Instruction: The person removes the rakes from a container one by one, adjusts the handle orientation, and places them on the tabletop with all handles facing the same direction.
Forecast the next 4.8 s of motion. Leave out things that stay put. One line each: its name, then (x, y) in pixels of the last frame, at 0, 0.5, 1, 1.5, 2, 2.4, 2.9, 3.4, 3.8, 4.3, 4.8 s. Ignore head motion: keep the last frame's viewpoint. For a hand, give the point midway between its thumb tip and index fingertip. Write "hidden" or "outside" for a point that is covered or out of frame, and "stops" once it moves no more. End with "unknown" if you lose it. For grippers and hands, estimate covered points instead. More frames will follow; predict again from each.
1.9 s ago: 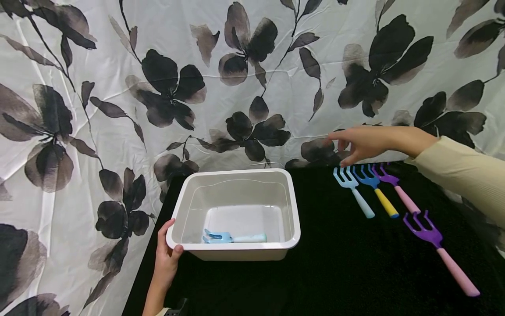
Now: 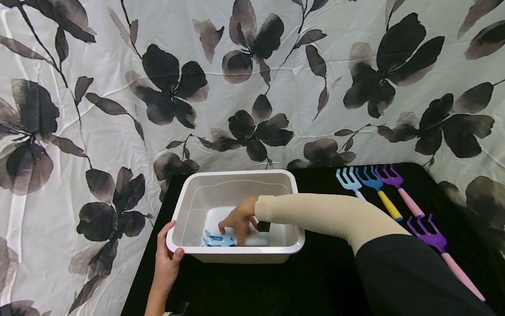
light blue toy rake: (235, 241) (233, 241) (238, 238) (242, 227) (238, 203) (240, 193) (266, 171) (325, 165) (366, 178) (399, 203) (413, 226)
left hand: (185, 232) (185, 233) (186, 233) (187, 232) (186, 229) (186, 229) (186, 231) (188, 242) (188, 240) stops
right hand: (236, 242) (242, 245) (251, 241) (253, 231) (249, 209) (252, 200) (277, 178) (333, 172) (374, 185) (406, 211) (418, 235)

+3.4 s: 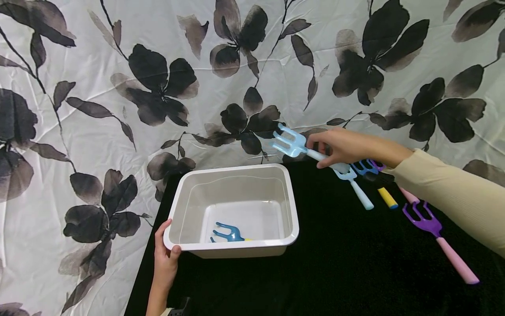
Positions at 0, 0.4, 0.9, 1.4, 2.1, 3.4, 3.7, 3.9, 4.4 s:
light blue toy rake: (310, 153) (352, 165) (387, 189) (402, 212) (411, 230) (414, 235) (400, 209) stops
right hand: (319, 160) (360, 172) (394, 197) (408, 222) (419, 239) (421, 234) (410, 208) (396, 190) (335, 148)

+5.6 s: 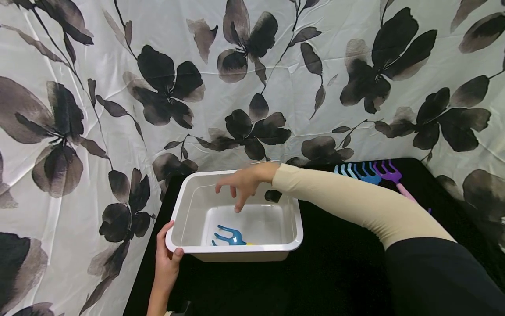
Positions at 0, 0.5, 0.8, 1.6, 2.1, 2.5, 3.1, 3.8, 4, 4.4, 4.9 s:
blue toy rake with yellow handle: (245, 244) (245, 244) (245, 244) (247, 243) (242, 240) (235, 224) (246, 183) (323, 165) (345, 175) (367, 196) (382, 226)
right hand: (232, 203) (245, 237) (250, 242) (260, 246) (254, 243) (246, 228) (260, 186) (333, 173) (354, 183) (377, 204) (392, 234)

